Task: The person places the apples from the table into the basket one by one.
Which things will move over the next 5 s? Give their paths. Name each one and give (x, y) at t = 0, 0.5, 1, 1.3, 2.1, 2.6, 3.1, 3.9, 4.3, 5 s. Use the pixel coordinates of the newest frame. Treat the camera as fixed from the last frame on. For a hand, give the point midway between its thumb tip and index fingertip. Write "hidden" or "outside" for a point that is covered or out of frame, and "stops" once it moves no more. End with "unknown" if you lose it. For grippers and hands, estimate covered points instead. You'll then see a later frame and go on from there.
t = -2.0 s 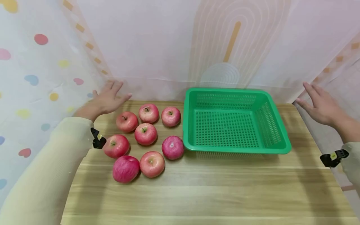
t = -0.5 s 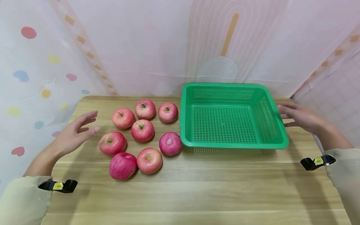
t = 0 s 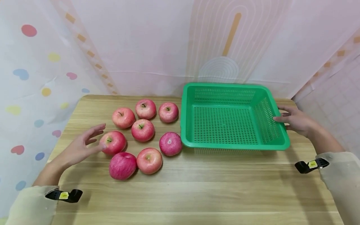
red-pink apple with stem: (113, 142) (113, 142) (113, 142) (113, 142) (113, 142) (111, 142) (103, 137) (106, 124) (114, 115) (133, 97)
left hand: (100, 135) (106, 140) (107, 140) (111, 138) (112, 139) (110, 137) (102, 132) (105, 119) (115, 110) (134, 93)

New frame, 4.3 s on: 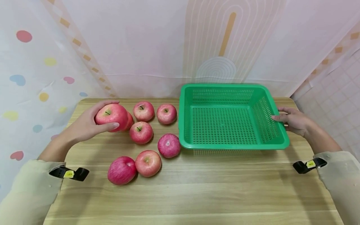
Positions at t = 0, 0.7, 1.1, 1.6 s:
red-pink apple with stem: (112, 117) (130, 99) (142, 93) (161, 84)
left hand: (112, 113) (131, 95) (142, 90) (161, 81)

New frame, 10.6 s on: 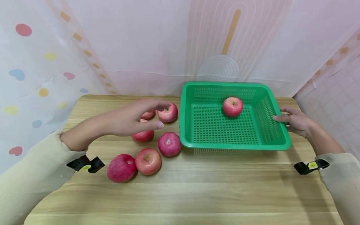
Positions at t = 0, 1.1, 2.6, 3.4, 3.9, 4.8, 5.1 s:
large deep pink apple: (121, 168) (121, 168) (124, 167) (122, 165) (119, 158) (120, 142) (122, 132)
left hand: (161, 116) (128, 140) (124, 165) (123, 165) (120, 157) (120, 139) (123, 129)

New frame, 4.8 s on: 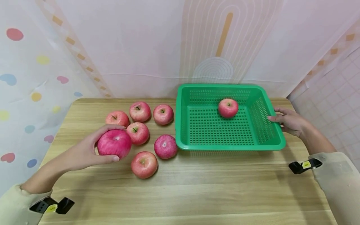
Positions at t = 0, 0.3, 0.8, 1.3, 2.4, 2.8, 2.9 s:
large deep pink apple: (115, 145) (117, 135) (128, 121) (143, 110) (179, 88) (191, 80) (193, 79)
left hand: (115, 142) (118, 132) (129, 119) (142, 106) (175, 85) (187, 76) (189, 76)

